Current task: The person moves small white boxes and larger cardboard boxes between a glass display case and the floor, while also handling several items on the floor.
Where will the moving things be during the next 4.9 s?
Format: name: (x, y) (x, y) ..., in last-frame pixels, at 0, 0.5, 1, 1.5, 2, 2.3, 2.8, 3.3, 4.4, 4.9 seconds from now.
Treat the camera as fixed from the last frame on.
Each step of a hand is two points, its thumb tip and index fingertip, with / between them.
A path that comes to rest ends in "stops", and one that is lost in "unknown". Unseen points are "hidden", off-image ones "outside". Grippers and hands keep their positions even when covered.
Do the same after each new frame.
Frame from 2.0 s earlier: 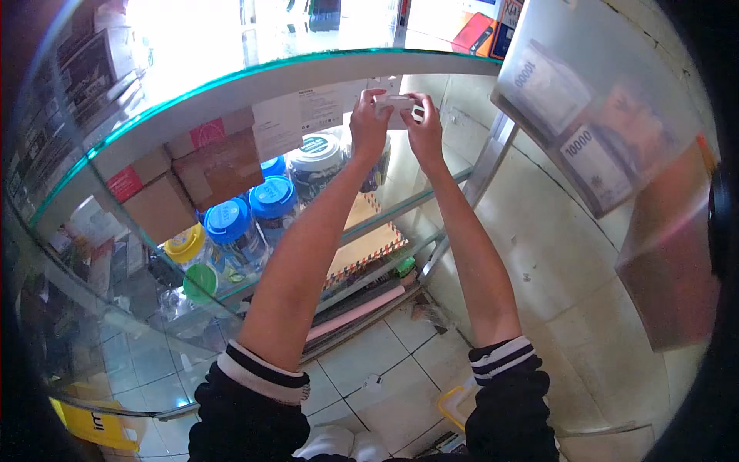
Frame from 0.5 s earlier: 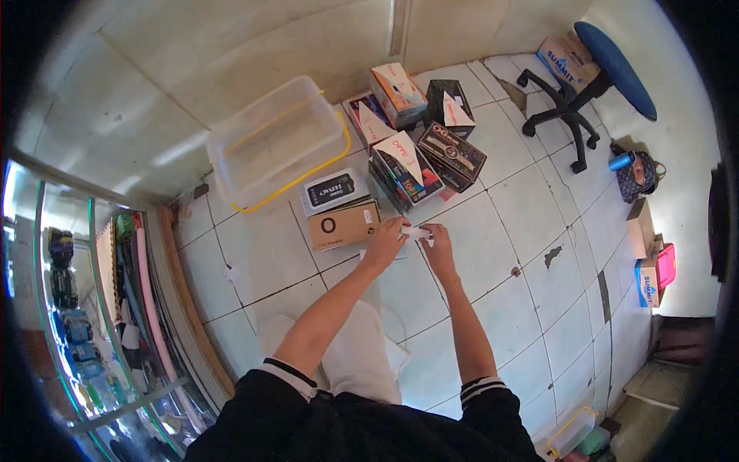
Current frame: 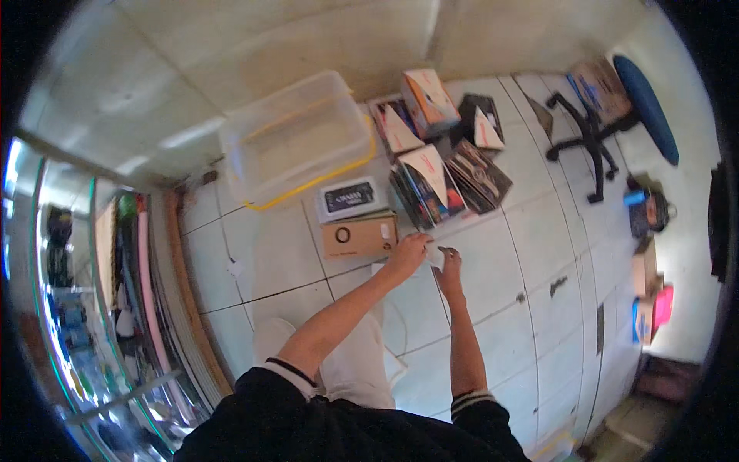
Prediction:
small white box: (433, 254) hidden hidden hidden hidden hidden hidden hidden hidden (426, 269)
small white box: hidden hidden hidden hidden (23, 190) (25, 204) (26, 200) (23, 196) (116, 116) (416, 208)
left hand: (424, 251)/(428, 241) (117, 252)/(114, 241) unknown
right hand: (435, 267)/(441, 248) (178, 205)/(166, 192) unknown

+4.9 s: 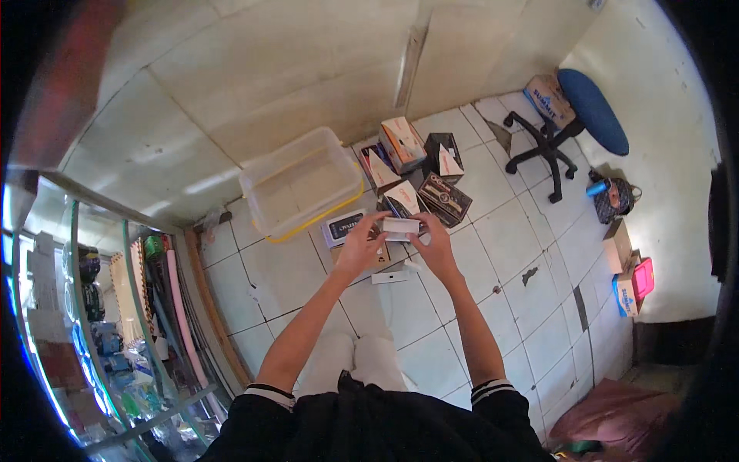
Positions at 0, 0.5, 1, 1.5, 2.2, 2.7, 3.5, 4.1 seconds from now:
small white box: (401, 228) (416, 256) (417, 256) (407, 259) stops
left hand: (386, 234)/(387, 214) (405, 255)/(408, 247) (404, 256)/(406, 250) (289, 307)/(288, 300) (100, 317)/(94, 308) (56, 282)/(51, 281) (52, 255)/(44, 257) (58, 249)/(47, 249)
right hand: (410, 235)/(415, 217) (419, 260)/(424, 250) (417, 262)/(421, 249) (397, 279)/(400, 261) (113, 262)/(104, 257) (56, 243)/(52, 240) (53, 243)/(42, 233) (46, 236)/(43, 236)

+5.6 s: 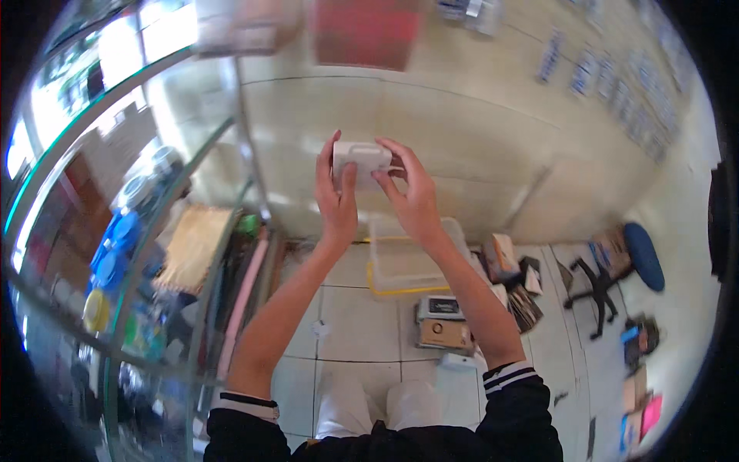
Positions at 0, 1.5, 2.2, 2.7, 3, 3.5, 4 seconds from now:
small white charger box: (361, 162) (500, 357) hidden hidden hidden hidden hidden
left hand: (350, 162)/(334, 135) (489, 360)/(494, 347) (418, 278)/(420, 270) (201, 232)/(187, 215) (164, 208)/(141, 196) (141, 184)/(111, 183) (128, 179)/(97, 196)
right hand: (377, 175)/(386, 141) (492, 368)/(501, 361) (501, 300)/(504, 288) (261, 192)/(252, 182) (189, 161)/(182, 156) (158, 148)/(154, 143) (125, 171)/(122, 160)

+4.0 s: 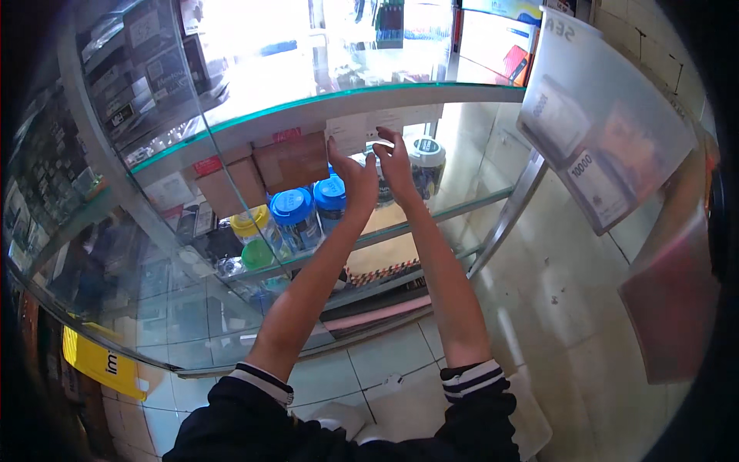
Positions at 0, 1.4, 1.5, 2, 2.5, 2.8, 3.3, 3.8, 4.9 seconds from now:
white Oppo package with hang tab: (348, 134) (417, 189) (419, 203) (501, 440) outside outside outside outside outside
left hand: (373, 155)/(330, 139) (410, 204)/(380, 177) (411, 217)/(382, 187) (478, 426)/(491, 394) outside outside outside outside (378, 215)/(370, 187)
right hand: (376, 144)/(381, 128) (446, 199)/(451, 184) (449, 214)/(455, 198) (506, 448)/(531, 430) outside outside outside outside (419, 227)/(432, 202)

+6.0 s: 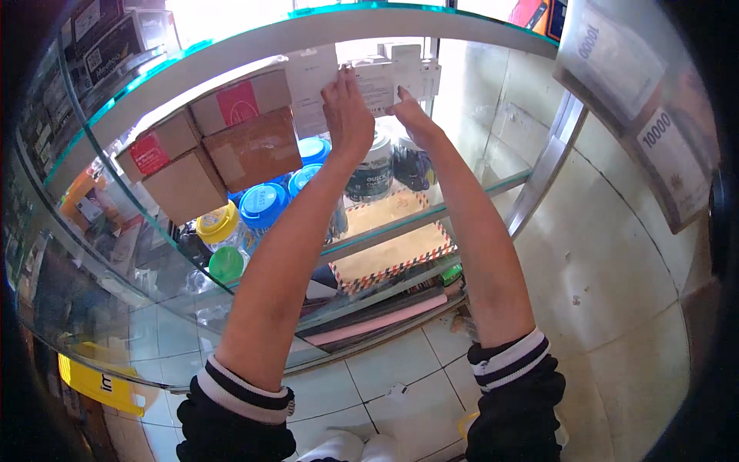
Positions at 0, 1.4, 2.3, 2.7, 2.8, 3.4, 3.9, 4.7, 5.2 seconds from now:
white Samsung box: (373, 90) (436, 149) hidden hidden outside outside outside stops
left hand: (355, 103)/(347, 69) (419, 136)/(383, 99) outside outside outside outside outside (425, 365)/(424, 321) (370, 215)/(334, 171)
right hand: (380, 108)/(387, 87) (462, 174)/(490, 152) unknown

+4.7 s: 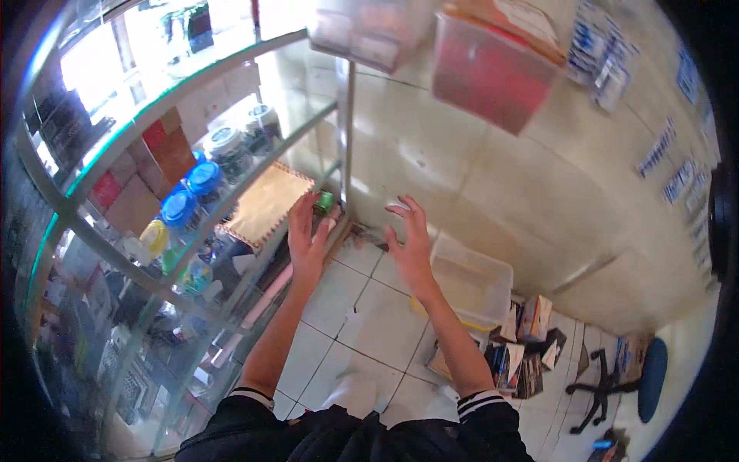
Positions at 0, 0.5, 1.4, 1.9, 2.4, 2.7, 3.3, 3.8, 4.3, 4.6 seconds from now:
white Oppo package with hang tab: (192, 118) (192, 118) (195, 122) (197, 125) (219, 109) (252, 105) (338, 147) (495, 235) (553, 365) (529, 403)
left hand: (328, 222)/(310, 195) (253, 161)/(223, 148) (210, 127)/(181, 124) (202, 130)/(175, 128) (212, 117)/(188, 111) (233, 117)/(223, 108) (321, 157)/(319, 148) (453, 233)/(455, 216) (522, 357)/(531, 340) (504, 397)/(515, 385)
right hand: (390, 231)/(393, 210) (272, 146)/(269, 127) (207, 113)/(204, 107) (196, 114)/(195, 111) (226, 97)/(228, 94) (270, 96)/(269, 99) (371, 158)/(371, 158) (496, 256)/(501, 241) (542, 372)/(558, 363) (517, 411)/(532, 407)

